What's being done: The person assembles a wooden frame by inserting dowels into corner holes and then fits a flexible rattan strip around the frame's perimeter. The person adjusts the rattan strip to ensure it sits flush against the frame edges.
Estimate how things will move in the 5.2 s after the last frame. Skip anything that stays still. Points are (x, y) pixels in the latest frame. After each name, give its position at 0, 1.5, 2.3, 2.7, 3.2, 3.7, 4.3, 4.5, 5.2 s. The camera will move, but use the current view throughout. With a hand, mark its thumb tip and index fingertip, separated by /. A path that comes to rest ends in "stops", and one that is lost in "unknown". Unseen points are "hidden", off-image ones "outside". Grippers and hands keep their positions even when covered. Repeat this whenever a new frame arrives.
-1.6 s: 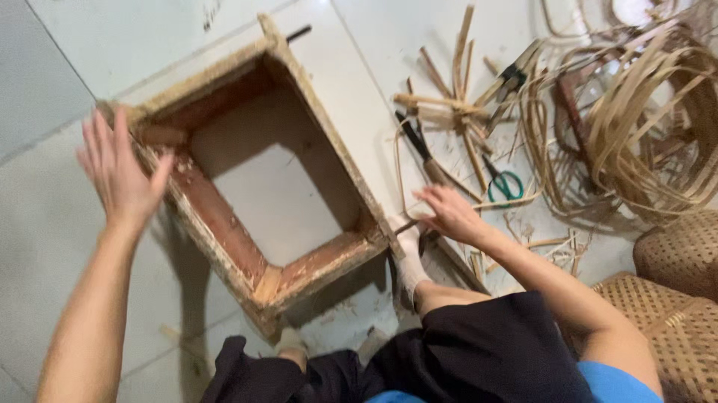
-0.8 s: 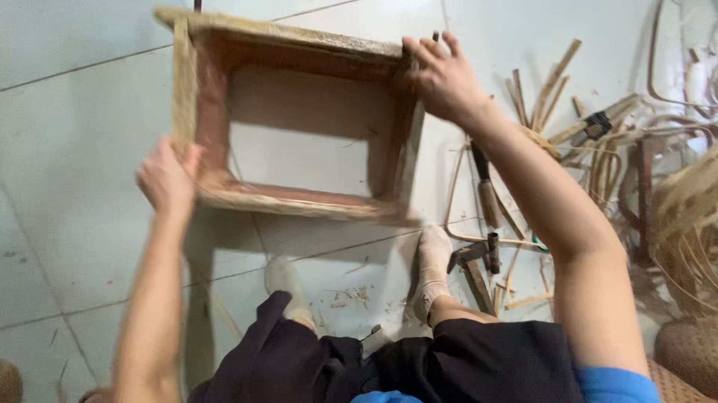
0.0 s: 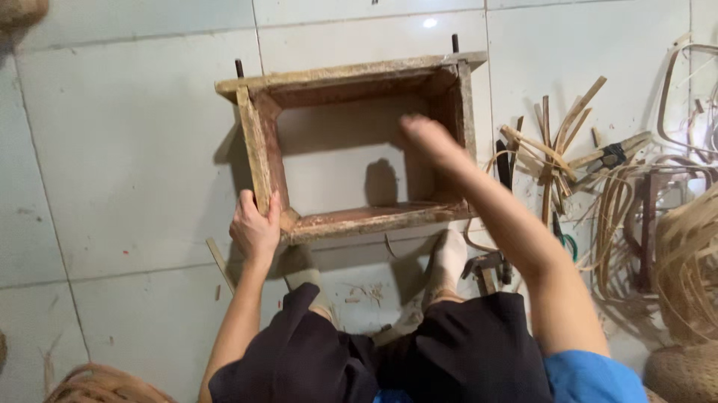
rectangular wooden box frame: (359, 148) (344, 148) stops
small rattan hoop: hidden hidden (113, 262) (177, 218) (141, 206) stops
large rattan hoop with bindings: hidden hidden (9, 342) (105, 238) (351, 154) (360, 154) (355, 148) (348, 142) (348, 141)
left hand: (276, 191)/(255, 199) outside (180, 375)/(181, 366) (217, 313)/(219, 309) (288, 241)/(281, 233) (309, 249)/(286, 226) (312, 249)/(286, 228) (309, 243)/(280, 226) (313, 236)/(283, 224)
right hand: (412, 129)/(408, 122) (451, 165)/(454, 141) (415, 222)/(406, 201) (379, 249)/(364, 225) (392, 233)/(375, 225) (378, 236)/(367, 225) (381, 221)/(373, 210) (433, 191)/(457, 165) (444, 196)/(451, 157)

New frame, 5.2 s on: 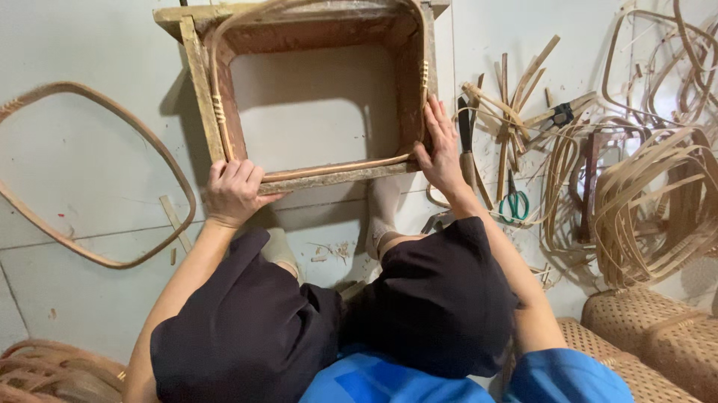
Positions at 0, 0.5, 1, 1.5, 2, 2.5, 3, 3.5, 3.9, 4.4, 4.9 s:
large rattan hoop with bindings: (320, 87) (318, 87) (319, 91) (320, 96) (319, 92) (315, 96) (312, 94) (312, 99) (311, 99) (321, 89) (326, 90)
left hand: (288, 192)/(255, 179) (288, 194)/(256, 180) (291, 204)/(259, 190) (296, 208)/(267, 195) (307, 125)/(286, 83) (294, 20)/outside (308, 18)/(312, 12) (309, 26)/(311, 25) (309, 32)/(312, 27) (298, 21)/(311, 11) (204, 68)/(193, 65)
right hand: (420, 146)/(427, 102) (414, 154)/(425, 113) (423, 171)/(416, 152) (372, 23)/outside (319, 13)/(310, 4) (399, 23)/outside (409, 20)/outside (423, 64)/(424, 16) (420, 62)/(423, 19) (331, 31)/(314, 6) (314, 21)/(307, 16)

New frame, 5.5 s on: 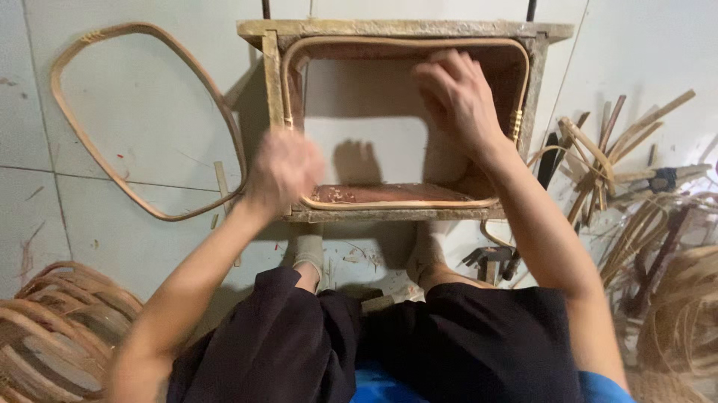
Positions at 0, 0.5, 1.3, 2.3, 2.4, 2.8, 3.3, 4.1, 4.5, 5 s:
large rattan hoop with bindings: (404, 123) (403, 116) (403, 117) (414, 114) (414, 110) (408, 114) (336, 77) (173, 159) stops
large rattan hoop with bindings: hidden hidden hidden hidden hidden hidden hidden outside outside (336, 152)
left hand: (319, 168)/(306, 156) (327, 220)/(311, 198) (408, 45)/(416, 1) (307, 53)/(301, 27) (300, 38)/(301, 18) (297, 40)/(300, 25) (182, 59)/(180, 26) (288, 370)/(280, 366) outside (407, 271)/(405, 269)
right hand: (426, 93)/(422, 77) (490, 216)/(487, 185) (520, 52)/(546, 3) (444, 19)/(444, 17) (445, 23)/(443, 18) (438, 11)/(437, 12) (468, 34)/outside (442, 235)/(436, 221) (460, 220)/(455, 208) (502, 217)/(474, 189)

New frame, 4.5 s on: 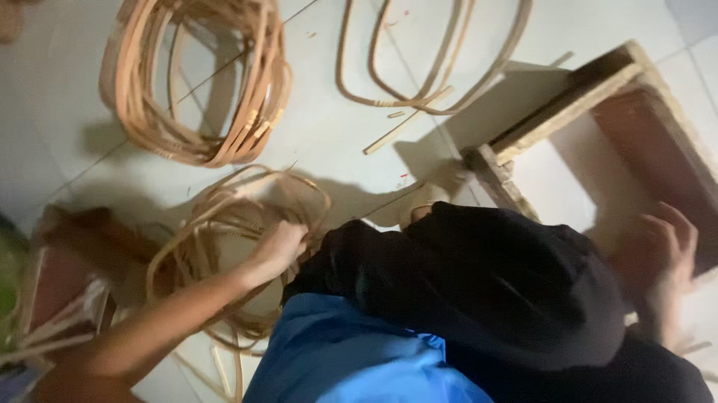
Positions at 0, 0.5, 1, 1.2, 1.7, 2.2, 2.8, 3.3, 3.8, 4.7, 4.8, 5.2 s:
large rattan hoop with bindings: (238, 252) (688, 85) (673, 203) (678, 197) (679, 183) (678, 182) (667, 178) (672, 176) (668, 179) (683, 171) (680, 172) (686, 175)
left hand: (310, 240)/(305, 239) (594, 221)/(596, 217) (538, 177)/(536, 168) (536, 173)/(537, 166) (515, 196)/(529, 163) (521, 193)/(532, 166) (522, 194)/(533, 168) (525, 192)/(534, 168) (533, 192)/(540, 167) (645, 58)/(635, 39) (637, 59)/(627, 39) (658, 62)/(644, 40)
right hand: (622, 239)/(637, 226) outside (698, 306)/(706, 298) (699, 298)/outside (709, 292)/outside (669, 300)/outside (659, 298)/outside (626, 300)/(657, 288) (679, 268)/(716, 244) outside outside outside

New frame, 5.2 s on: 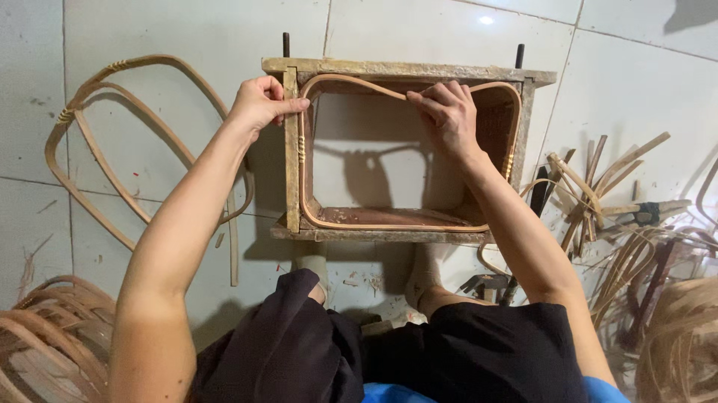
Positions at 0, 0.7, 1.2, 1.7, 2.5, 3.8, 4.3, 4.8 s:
large rattan hoop with bindings: (408, 152) (390, 153) (385, 150) (397, 160) (388, 161) (384, 155) (394, 160) (385, 147)
left hand: (306, 103)/(280, 100) (410, 109)/(395, 98) (406, 100)/(411, 61) (437, 105)/(419, 68) (395, 243)/(390, 240) (393, 261)/(401, 235) (408, 115)/(413, 105) (407, 76)/(407, 79)
right hand: (421, 109)/(409, 95) (512, 130)/(531, 81) (466, 151)/(477, 117) (382, 238)/(379, 229) (483, 217)/(524, 189) (490, 257)/(481, 220) (491, 174)/(534, 144) (498, 162)/(518, 128)

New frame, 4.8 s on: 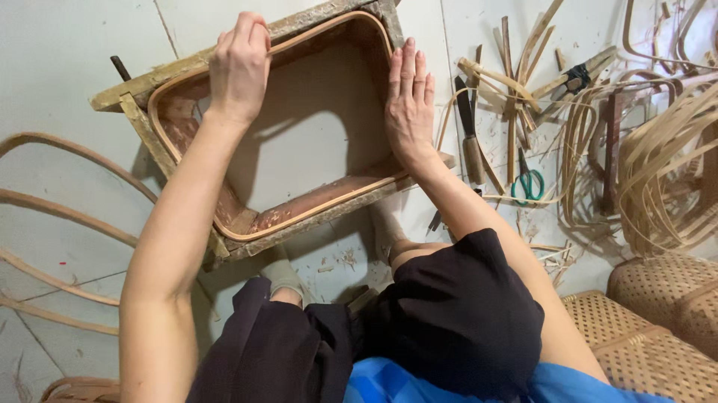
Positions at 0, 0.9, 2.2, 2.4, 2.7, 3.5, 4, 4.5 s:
rectangular wooden box frame: (275, 125) (275, 125) (275, 125) (275, 125) (275, 125) (275, 125) (275, 125) (300, 147)
large rattan hoop with bindings: (278, 125) (286, 130) (307, 133) (311, 136) (313, 130) (308, 138) (292, 144) (307, 147)
left hand: (262, 40)/(263, 43) (275, 58)/(265, 57) (159, 119)/(153, 93) (163, 114)/(155, 95) (164, 115)/(155, 91) (262, 265)/(244, 249) (209, 242)/(192, 219) (185, 194)/(184, 171)
right hand: (404, 94)/(404, 51) (380, 20)/(371, 2) (265, 64)/(264, 61) (268, 69)/(266, 66) (275, 58)/(265, 44) (396, 180)/(384, 159) (418, 191)/(401, 170) (419, 110)/(419, 89)

